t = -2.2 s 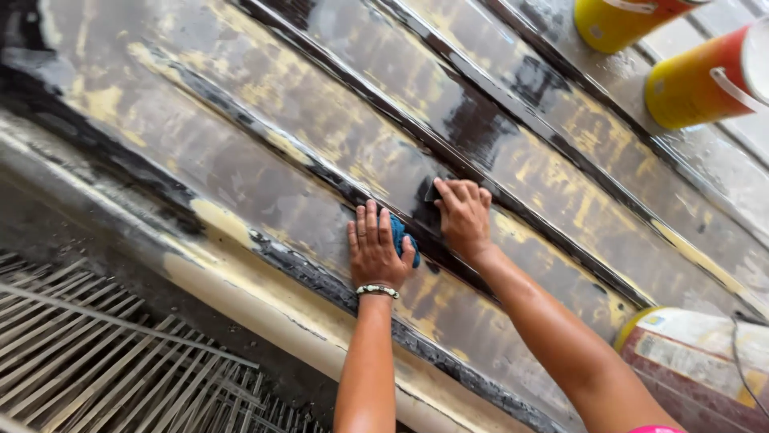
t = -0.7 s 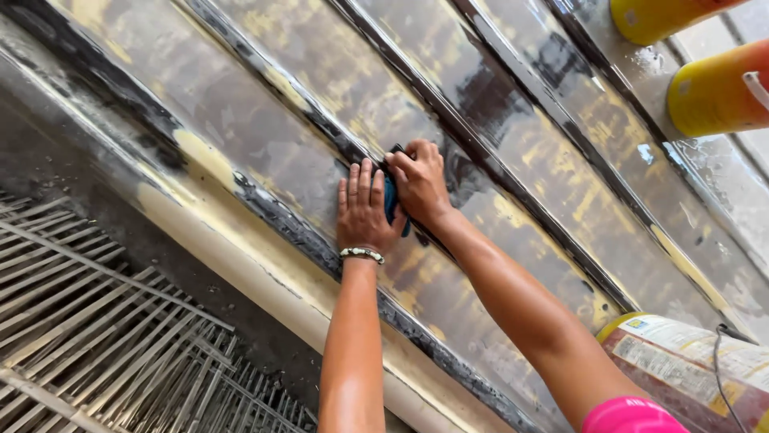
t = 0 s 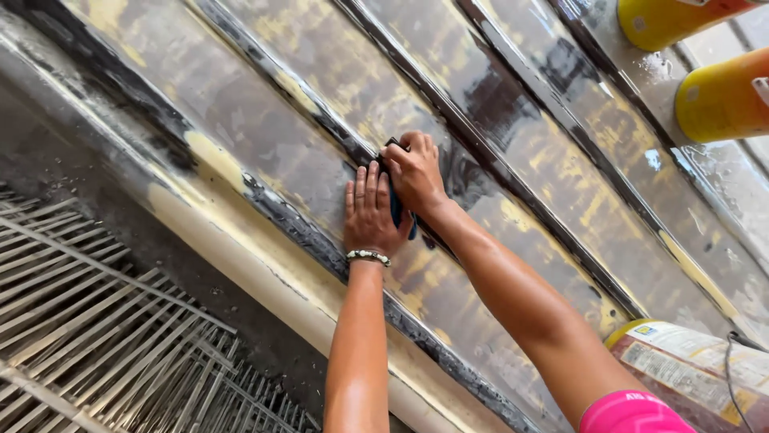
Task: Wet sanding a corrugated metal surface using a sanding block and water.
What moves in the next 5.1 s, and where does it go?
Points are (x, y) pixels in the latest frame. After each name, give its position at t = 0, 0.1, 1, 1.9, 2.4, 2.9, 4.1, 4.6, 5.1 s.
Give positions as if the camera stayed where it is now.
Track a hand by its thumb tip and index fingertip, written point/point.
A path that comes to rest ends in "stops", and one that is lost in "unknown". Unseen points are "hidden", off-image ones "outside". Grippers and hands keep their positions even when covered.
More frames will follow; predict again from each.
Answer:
black sanding block: (394, 148) (405, 162) (419, 187) (433, 131) (425, 187) (401, 150) (405, 120) (389, 150) (414, 124)
right hand: (392, 164)/(390, 157) (404, 180)/(407, 176) (420, 194)/(415, 185) (426, 136)/(426, 130) (427, 179)/(428, 177) (403, 163)/(404, 161) (402, 136)/(401, 133) (391, 148)/(389, 137) (404, 139)/(406, 138)

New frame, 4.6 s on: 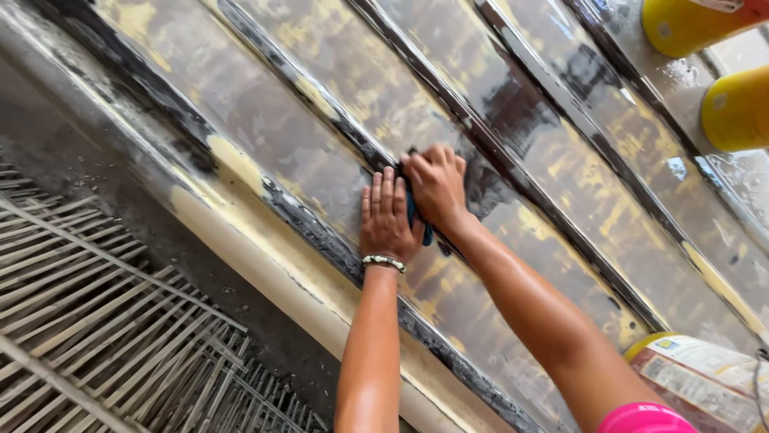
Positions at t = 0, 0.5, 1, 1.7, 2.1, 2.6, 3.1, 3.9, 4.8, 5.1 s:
black sanding block: (412, 159) (437, 133) (440, 163) (437, 185) (439, 184) (528, 225) (533, 235) (534, 236) (531, 244) (534, 247)
blue rag: (413, 213) (417, 211) (417, 210) (418, 206) (416, 204) (414, 207) (423, 176) (404, 250) stops
left hand: (419, 209)/(398, 175) (417, 213)/(402, 176) (417, 213)/(400, 176) (419, 206)/(401, 173) (419, 205)/(399, 171) (417, 206)/(400, 169) (485, 163)/(457, 116) (504, 199)/(483, 158) (468, 227)/(430, 192) (480, 244)/(448, 213)
right hand: (414, 157)/(412, 146) (427, 148)/(428, 147) (436, 164)/(440, 169) (435, 184)/(437, 183) (439, 174)/(443, 176) (520, 230)/(525, 224) (528, 235)/(537, 226) (526, 235)/(536, 224) (523, 242)/(534, 231) (526, 246)/(536, 235)

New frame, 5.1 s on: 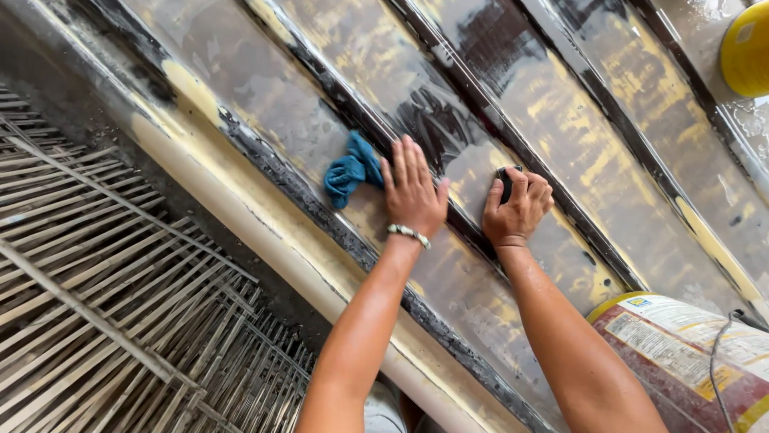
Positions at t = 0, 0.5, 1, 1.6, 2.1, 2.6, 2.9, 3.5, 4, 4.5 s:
left hand: (446, 179)/(410, 143) (466, 212)/(441, 173) (464, 213)/(440, 172) (470, 230)/(467, 193) (485, 197)/(491, 165) (484, 195)/(484, 156) (450, 97)/(415, 58) (466, 75)/(427, 36) (472, 75)/(425, 44) (468, 79)/(425, 46)

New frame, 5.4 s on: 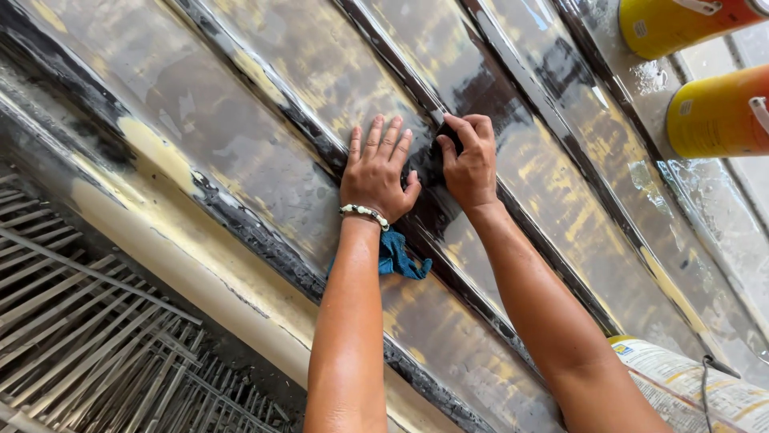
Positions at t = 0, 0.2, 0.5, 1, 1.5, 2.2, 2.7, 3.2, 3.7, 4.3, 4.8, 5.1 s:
black sanding block: (449, 136) (449, 146) (440, 126) (441, 137) (420, 96) (421, 93) (440, 120) (430, 95) (419, 88) (442, 118) (452, 124) (433, 110)
left hand: (411, 174)/(405, 130) (410, 171)/(406, 128) (409, 169)/(406, 127) (406, 168)/(400, 121) (407, 170)/(400, 124) (408, 170)/(402, 124) (406, 172)/(399, 123) (406, 168)/(401, 121) (402, 167)/(395, 116) stops
right hand: (439, 140)/(447, 117) (441, 152)/(458, 127) (434, 132)/(449, 117) (429, 128)/(446, 119) (412, 103)/(430, 95) (417, 99)/(435, 99) (424, 115)/(443, 109) (418, 95)/(441, 85) (407, 98)/(431, 83) (428, 124)/(453, 109) (434, 125)/(455, 113) (419, 109)/(442, 98)

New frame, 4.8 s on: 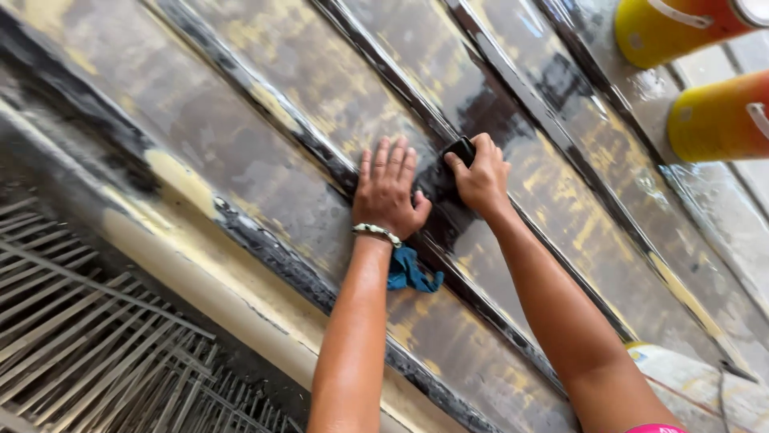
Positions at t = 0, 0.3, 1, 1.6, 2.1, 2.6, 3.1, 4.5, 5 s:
black sanding block: (460, 153) (441, 140) (465, 166) (451, 153) (422, 115) (524, 260) stops
left hand: (417, 192)/(408, 147) (415, 194)/(406, 148) (413, 192)/(404, 145) (413, 195)/(405, 146) (415, 195)/(398, 138) (446, 149)/(397, 110) (501, 239)/(471, 196) (498, 256)/(497, 219) (485, 230)/(476, 191)
right hand: (443, 155)/(463, 143) (428, 140)/(450, 129) (450, 166)/(469, 150) (437, 156)/(458, 140) (408, 122)/(436, 93) (515, 254)/(533, 254) (530, 263)/(542, 259) (531, 262)/(542, 260) (526, 259)/(540, 257)

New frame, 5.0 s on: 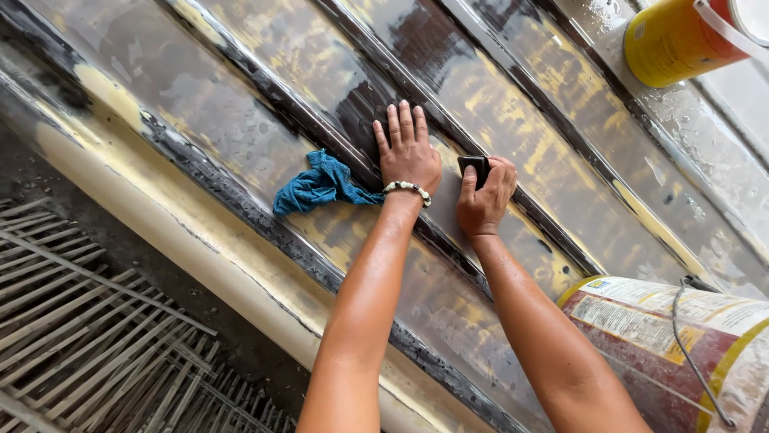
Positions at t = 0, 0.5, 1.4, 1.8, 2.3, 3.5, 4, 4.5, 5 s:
black sanding block: (475, 170) (474, 167) (440, 126) (441, 128) (501, 203) (474, 209) (408, 187) (385, 170) (368, 151)
left hand: (431, 147)/(415, 106) (411, 157)/(404, 118) (405, 161)/(399, 115) (404, 161)/(399, 118) (403, 160)/(386, 111) (387, 193)/(364, 156) (371, 194)/(356, 157) (368, 195)/(352, 156) (365, 191)/(346, 156)
right hand: (470, 167)/(485, 165) (469, 163)/(486, 162) (432, 129)/(446, 120) (432, 129)/(446, 121) (492, 196)/(509, 193) (474, 206)/(490, 192) (397, 183)/(401, 165) (384, 173)/(389, 157) (362, 155)/(368, 135)

